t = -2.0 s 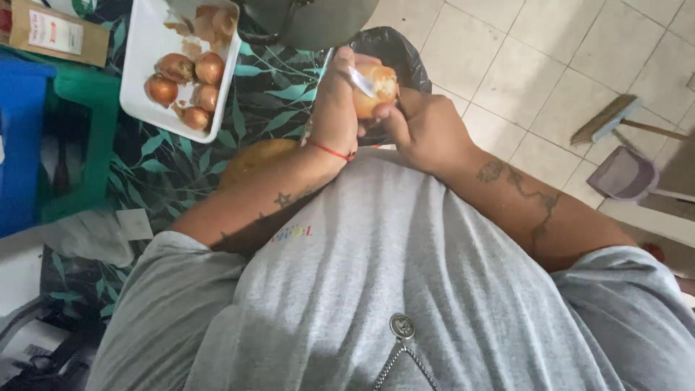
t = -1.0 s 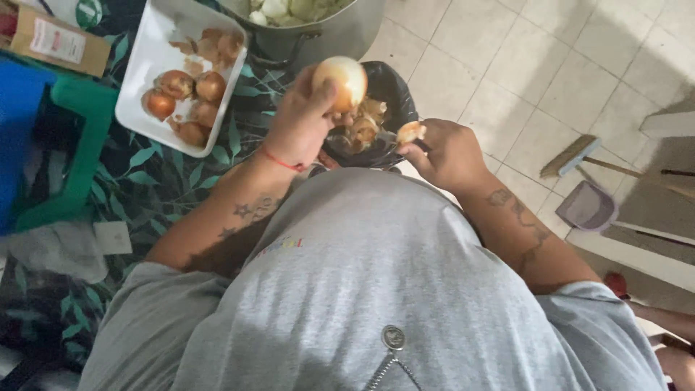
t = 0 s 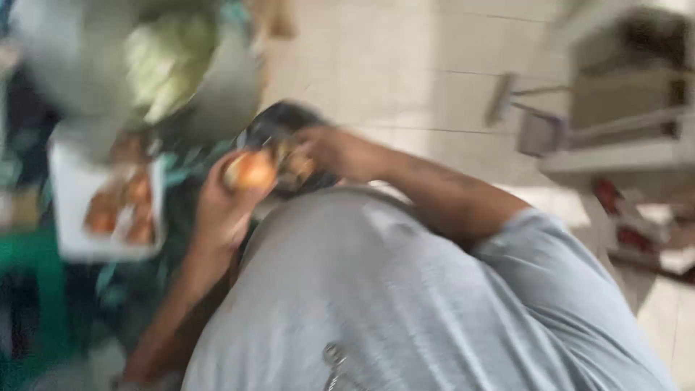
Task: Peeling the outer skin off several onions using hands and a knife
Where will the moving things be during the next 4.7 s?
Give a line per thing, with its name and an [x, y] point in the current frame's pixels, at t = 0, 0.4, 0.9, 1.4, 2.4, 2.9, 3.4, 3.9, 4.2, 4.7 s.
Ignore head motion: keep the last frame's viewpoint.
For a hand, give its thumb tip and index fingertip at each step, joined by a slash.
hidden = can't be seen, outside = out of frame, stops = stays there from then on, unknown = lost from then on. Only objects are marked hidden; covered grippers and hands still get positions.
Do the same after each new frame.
onion: [250, 172] [266, 184] [278, 191] [272, 164] [258, 162] [236, 176] [244, 173] [247, 172] [244, 177] [247, 170]
kitchen knife: [298, 151] [298, 145] [289, 158] [282, 157] [271, 134] [298, 137] [278, 160] [279, 158] [276, 160] [278, 175]
left hand: [261, 189]/[237, 154] [285, 226]/[260, 154] [294, 229]/[271, 163] [294, 185]/[257, 142] [283, 170]/[244, 141] [260, 190]/[226, 146] [266, 188]/[235, 143] [270, 187]/[241, 143] [266, 187]/[236, 146] [266, 191]/[258, 174]
right hand: [296, 150]/[291, 148] [309, 198]/[317, 158] [300, 218]/[314, 164] [299, 178]/[302, 185] [283, 150]/[304, 173] [312, 133]/[333, 142] [287, 165]/[288, 160] [296, 163]/[307, 168] [295, 166]/[309, 171] [281, 172]/[291, 175]

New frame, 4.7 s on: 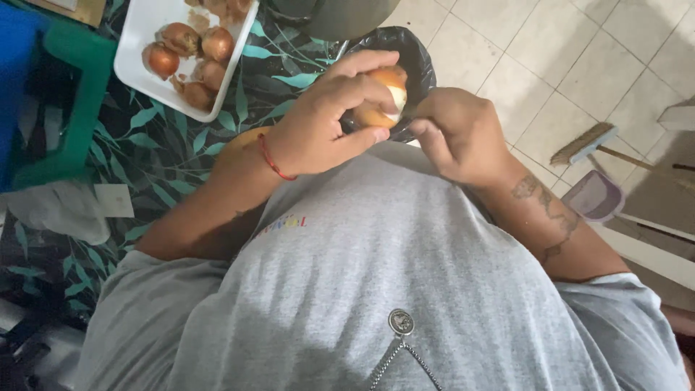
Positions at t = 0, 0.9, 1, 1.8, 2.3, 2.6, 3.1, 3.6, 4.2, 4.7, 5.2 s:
onion: [380, 96] [427, 79] [430, 79] [436, 83] [440, 80] [447, 70] [432, 72] [421, 72] [418, 91] [412, 95] [412, 94]
kitchen knife: [406, 119] [472, 49] [473, 48] [464, 35] [469, 28] [472, 22] [455, 26] [453, 37] [441, 50] [434, 53] [444, 47]
left hand: [383, 129]/[392, 108] [392, 106]/[399, 121] [395, 110]/[393, 115] [397, 90]/[380, 101] [386, 96]/[365, 99] [365, 84]/[353, 77] [420, 107]/[400, 73] [393, 91]/[390, 75] [400, 86]/[401, 79] [384, 82]/[381, 79] [365, 80]/[382, 71]
right hand: [419, 120]/[414, 127] [443, 80]/[428, 75] [451, 78]/[427, 72] [458, 79]/[421, 92] [440, 79]/[414, 80] [478, 63]/[423, 71] [471, 52]/[412, 65] [412, 75]/[407, 86] [404, 89]/[406, 94] [394, 109]/[409, 89] [401, 118]/[415, 67]

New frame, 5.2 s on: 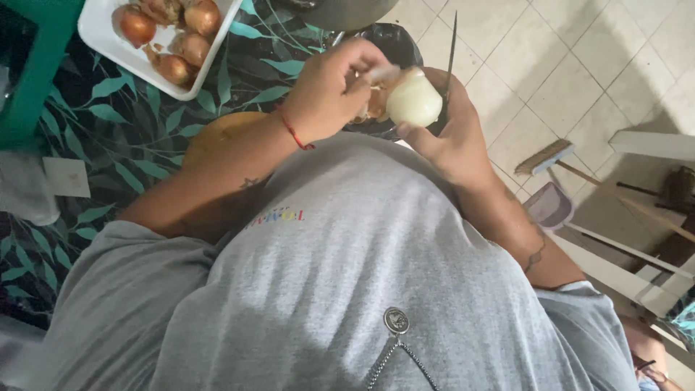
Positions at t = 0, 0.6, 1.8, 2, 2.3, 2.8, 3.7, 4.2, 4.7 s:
onion: [414, 100] [406, 111] [433, 100] [431, 106] [457, 109] [437, 110] [476, 103] [460, 108] [435, 120]
kitchen knife: [451, 56] [431, 106] [464, 62] [451, 66] [469, 67] [464, 73] [510, 93] [487, 80] [465, 84]
left hand: [366, 79]/[384, 72] [379, 103]/[393, 93] [376, 91]/[384, 98] [380, 98]/[382, 101] [384, 104]/[395, 99] [384, 102]/[393, 104] [361, 79]/[360, 73] [388, 104]/[392, 91] [414, 152]/[421, 105]
right hand: [401, 123]/[418, 72] [382, 131]/[405, 87] [445, 97]/[417, 94] [450, 98]/[425, 91] [490, 106]/[440, 94] [446, 112]/[432, 92] [470, 104]/[482, 85] [480, 106]/[454, 91] [444, 123]/[430, 98]

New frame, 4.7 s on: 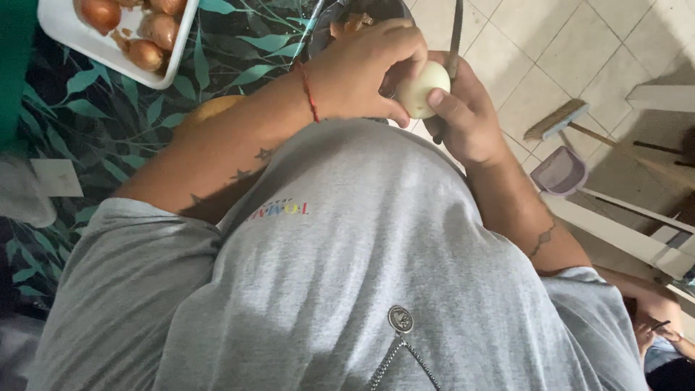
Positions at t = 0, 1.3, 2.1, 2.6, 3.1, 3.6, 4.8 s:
onion: [424, 89] [435, 84] [428, 79] [462, 81] [468, 89] [454, 96] [465, 76]
kitchen knife: [455, 43] [474, 45] [466, 54] [501, 54] [506, 66] [492, 71] [500, 67]
left hand: [404, 126]/[406, 73] [418, 119]/[442, 69] [415, 113]/[420, 103] [409, 96]/[424, 70] [421, 98]/[417, 77] [406, 96]/[412, 73] [375, 85]/[373, 58]
right hand: [433, 92]/[418, 64] [449, 66]/[433, 72] [456, 55]/[425, 78] [461, 73]/[441, 78] [471, 74]/[446, 89] [454, 80]/[433, 95] [499, 70]/[450, 81]

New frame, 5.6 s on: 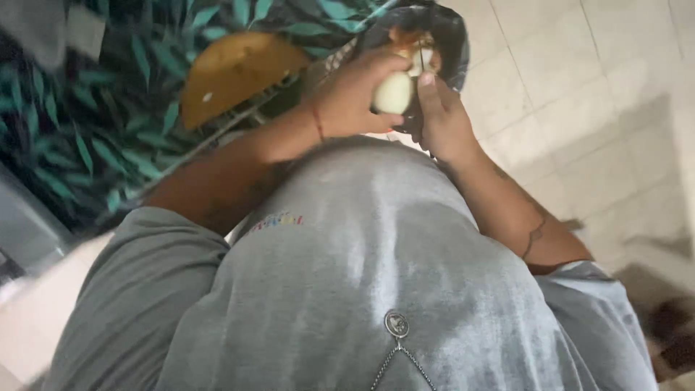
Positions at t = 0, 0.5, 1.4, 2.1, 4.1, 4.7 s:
onion: [393, 93] [212, 65] [222, 52] [213, 48] [280, 72] [241, 66]
kitchen knife: [420, 67] [305, 57] [255, 60] [248, 75] hidden hidden
left hand: [401, 124]/[411, 68] [234, 77]/[205, 51] [222, 67]/[213, 38] [218, 64]/[200, 28] [264, 76]/[279, 71] [250, 50]/[241, 58]
right hand: [425, 71]/[411, 102] [315, 88]/[313, 77] [276, 105]/[272, 101] [261, 111]/[262, 103] [283, 99]/[283, 85] [288, 92]/[290, 75]

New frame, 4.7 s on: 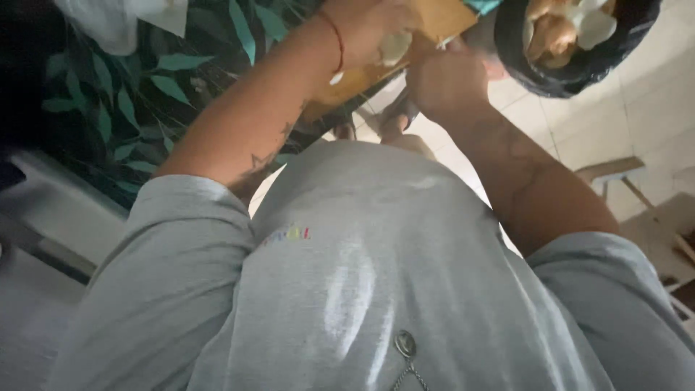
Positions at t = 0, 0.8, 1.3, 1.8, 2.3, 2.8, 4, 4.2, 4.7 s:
onion: [395, 45] [388, 37] [394, 44] [399, 22] [400, 29] [404, 24] [409, 19] [408, 7] [403, 3]
kitchen knife: hidden hidden hidden [416, 28] [418, 50] hidden [454, 50] [495, 73] [432, 64]
left hand: [412, 22]/[396, 33] [390, 52]/[408, 24] [409, 47]/[409, 39] [397, 41]/[390, 21] [394, 46]/[384, 28] [392, 38]/[374, 41] [414, 41]/[405, 4] [413, 25]/outside [411, 25]/outside
right hand: [426, 66]/[427, 42] [433, 72]/[433, 59] [448, 79]/[448, 74] [435, 83]/[431, 77] [420, 84]/[418, 61] [414, 69]/[417, 49] [461, 89]/[464, 96] [494, 109]/[495, 119] [449, 97]/[444, 104]

